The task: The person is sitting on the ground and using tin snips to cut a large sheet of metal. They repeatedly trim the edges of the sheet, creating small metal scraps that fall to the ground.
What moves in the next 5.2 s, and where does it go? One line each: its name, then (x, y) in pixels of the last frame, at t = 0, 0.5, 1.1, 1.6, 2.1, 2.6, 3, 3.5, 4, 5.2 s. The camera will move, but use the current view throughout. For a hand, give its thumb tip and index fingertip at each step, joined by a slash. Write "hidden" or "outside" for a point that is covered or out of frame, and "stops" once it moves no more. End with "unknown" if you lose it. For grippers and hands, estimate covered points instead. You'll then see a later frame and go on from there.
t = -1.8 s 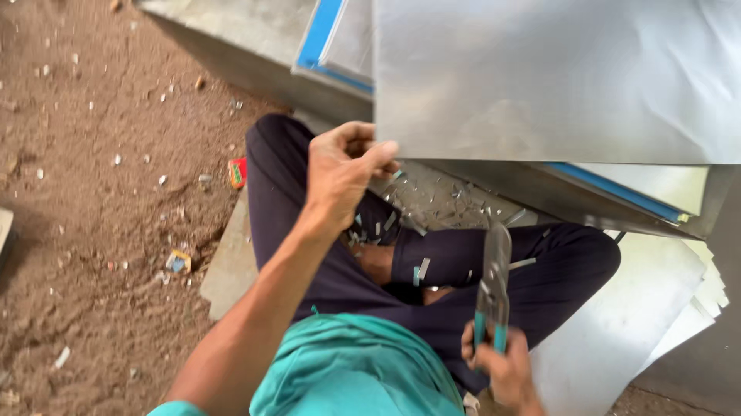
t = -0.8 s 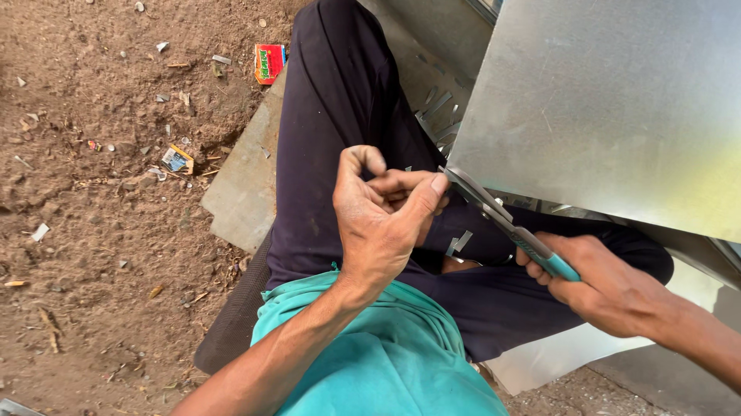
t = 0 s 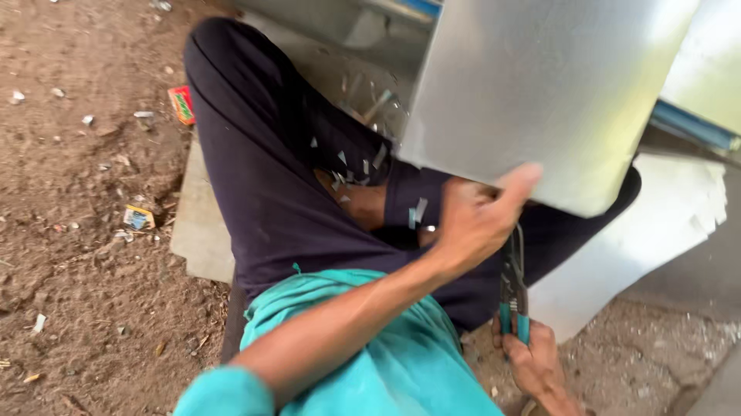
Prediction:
tin snips with teal handles: (513, 283) (493, 263) (505, 261) (505, 259) (521, 288) (537, 278) (474, 295) (482, 254) (497, 251) (522, 276)
large silver metal sheet: (544, 81) (556, 130) (543, 142) (548, 149) (501, 95) (536, 120) (519, 121) (516, 119) (517, 117) (571, 117)
left hand: (522, 151)/(509, 158) (451, 186)/(459, 182) (445, 185)/(453, 181) (459, 112)/(440, 141) (553, 193)/(535, 202) (584, 212)/(575, 209) (525, 162)/(507, 163) (458, 204)/(450, 151) (459, 200)/(458, 154) (583, 234)/(573, 230)
right hand: (508, 335)/(497, 326) (500, 336)/(481, 305) (519, 330)/(501, 306) (518, 314)/(518, 316) (492, 339)/(480, 306) (506, 327)/(493, 316) (477, 352)/(457, 329) (502, 330)/(473, 272) (509, 313)/(499, 307) (485, 327)/(483, 283)

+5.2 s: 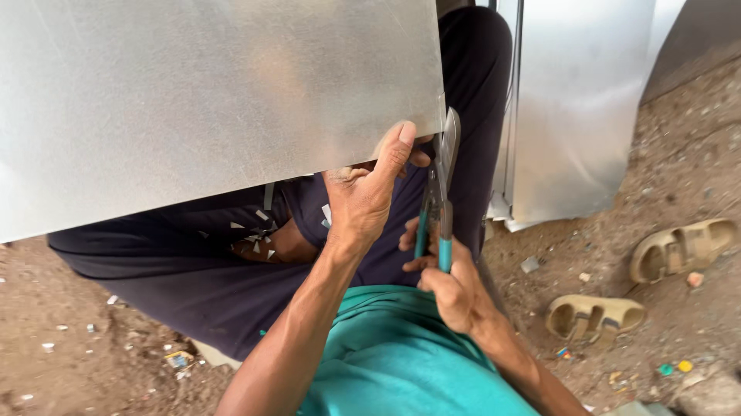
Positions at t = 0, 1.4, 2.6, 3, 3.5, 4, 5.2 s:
tin snips with teal handles: (440, 194) (439, 201) (420, 216) (357, 238) (381, 337) (400, 328) (342, 232)
large silver metal sheet: (208, 87) (139, 106) (226, 55) (241, 35) (241, 35) (241, 35) (225, 44)
left hand: (409, 135)/(412, 130) (297, 241)/(295, 221) (246, 227)/(263, 205) (246, 244)/(288, 236) (346, 306)/(371, 329) (355, 304)/(385, 326) (175, 219)/(203, 205)
right hand: (429, 277)/(409, 231) (454, 264)/(441, 260) (442, 273)/(430, 265) (370, 321)/(368, 300) (395, 334)/(386, 322) (398, 300)/(391, 286) (369, 325)/(350, 281)

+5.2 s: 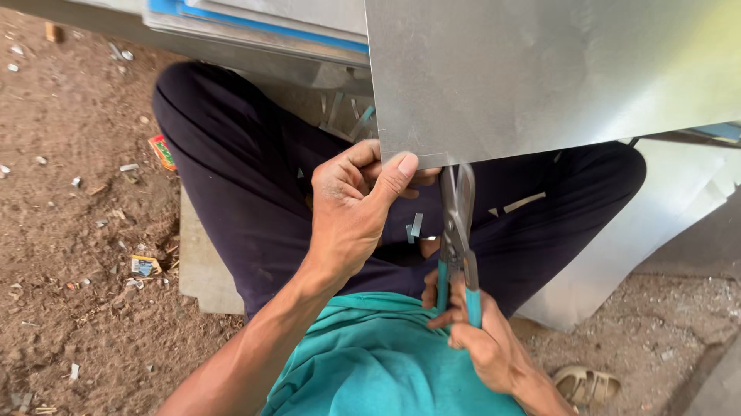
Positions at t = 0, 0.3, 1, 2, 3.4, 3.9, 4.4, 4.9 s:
tin snips with teal handles: (457, 243) (460, 237) (501, 261) (507, 268) (522, 225) (486, 200) (477, 238) (469, 223)
large silver metal sheet: (550, 64) (527, 71) (417, 87) (410, 124) (423, 70) (421, 62) (447, 64) (440, 84)
left hand: (414, 160)/(422, 160) (405, 164)/(401, 183) (463, 186)/(454, 205) (509, 218)/(506, 206) (393, 201)/(363, 162) (356, 195)/(329, 149) (390, 186)/(364, 140) (395, 192)/(367, 148)
right hand: (455, 333)/(429, 285) (457, 318)/(443, 298) (487, 341)/(467, 289) (478, 316)/(468, 298) (553, 296)/(514, 252) (534, 272)/(497, 238) (493, 314)/(458, 262) (474, 292)/(465, 281)

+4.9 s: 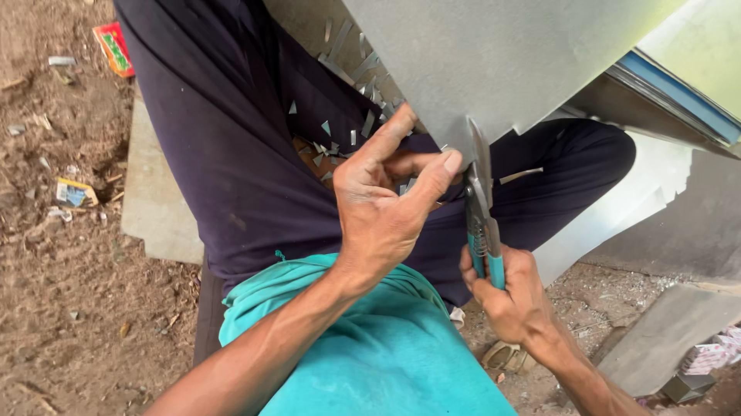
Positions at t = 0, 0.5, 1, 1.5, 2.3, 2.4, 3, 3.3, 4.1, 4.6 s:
tin snips with teal handles: (482, 210) (491, 253) (493, 264) (500, 264) (488, 257) (479, 267) (428, 248) (421, 245) (407, 243) (424, 232)
large silver metal sheet: (504, 52) (501, 39) (517, 80) (521, 109) (541, 120) (581, 130) (590, 146) (736, 45) outside (648, 271)
left hand: (440, 165)/(413, 106) (454, 152)/(462, 121) (503, 190)/(492, 187) (539, 222)/(527, 217) (521, 197)/(502, 185) (494, 171)/(480, 147) (426, 202)/(384, 180) (482, 213)/(473, 140) outside (568, 335)/(592, 299)
right hand: (476, 281)/(464, 268) (467, 313)/(454, 300) (458, 315)/(454, 282) (472, 315)/(463, 296) (457, 312)/(446, 292) (452, 324)/(440, 295) (437, 318)/(421, 291) (435, 302)/(431, 291) (398, 310)/(392, 304) (414, 293)/(404, 286)

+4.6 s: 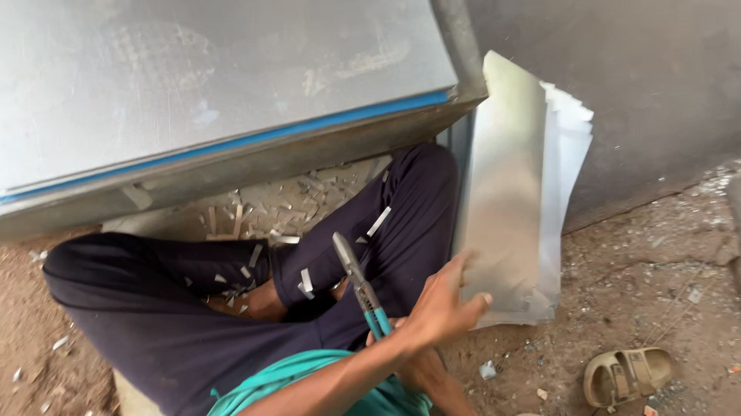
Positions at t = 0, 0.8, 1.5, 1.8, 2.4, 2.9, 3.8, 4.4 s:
tin snips with teal handles: (362, 289) (366, 293) (361, 290) (360, 289) (367, 282) (369, 268) (365, 258) (298, 250)
large silver metal sheet: (506, 191) (494, 198) (513, 205) (513, 207) (637, 270) (444, 213) stops
large silver metal sheet: (220, 75) (220, 75) (220, 75) (220, 75) (220, 75) (220, 75) (255, 104) (225, 118)
left hand: (494, 295)/(494, 247) (456, 285)/(466, 247) (495, 312)/(465, 303) (486, 308)/(453, 300) (723, 377)/(730, 394) (559, 116)/(580, 124) (102, 266)/(109, 258) (135, 281)/(130, 288)
right hand: (386, 347)/(380, 346) (385, 342)/(379, 346) (379, 359)/(381, 340) (380, 360)/(380, 339) (379, 345)/(375, 335) (384, 336)/(376, 339) (383, 321)/(371, 320) (332, 282)/(325, 270)

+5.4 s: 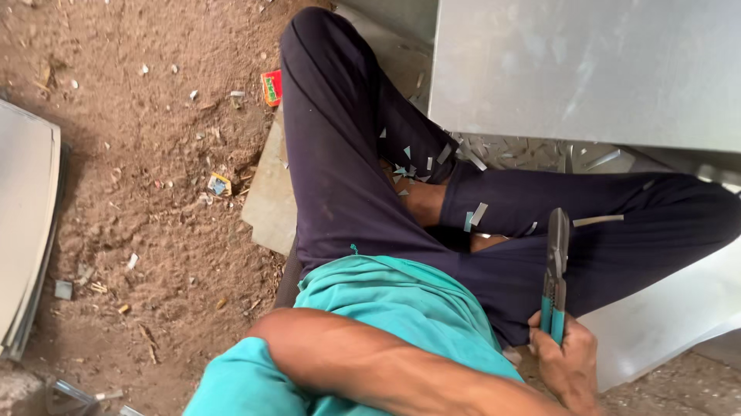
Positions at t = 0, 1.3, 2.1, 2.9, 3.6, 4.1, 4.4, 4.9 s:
tin snips with teal handles: (556, 275) (527, 274) (528, 298) (536, 288) (549, 299) (571, 286) (566, 285) (521, 267)
large silver metal sheet: (591, 67) (591, 67) (660, 129) (649, 178) (501, 67) (505, 94) (494, 96) (582, 94)
left hand: (545, 338)/(555, 312) (410, 45)/(430, 84) (528, 186)/(526, 192) (515, 197)/(524, 197) (604, 187)/(583, 203) (619, 223)/(610, 215) (625, 223)/(614, 219) (495, 186)/(478, 130)
right hand: (534, 334)/(530, 329) (518, 331)/(516, 323) (515, 360)/(500, 328) (540, 354)/(528, 338) (514, 349)/(507, 316) (533, 341)/(520, 318) (519, 339)/(504, 326) (527, 346)/(502, 294)

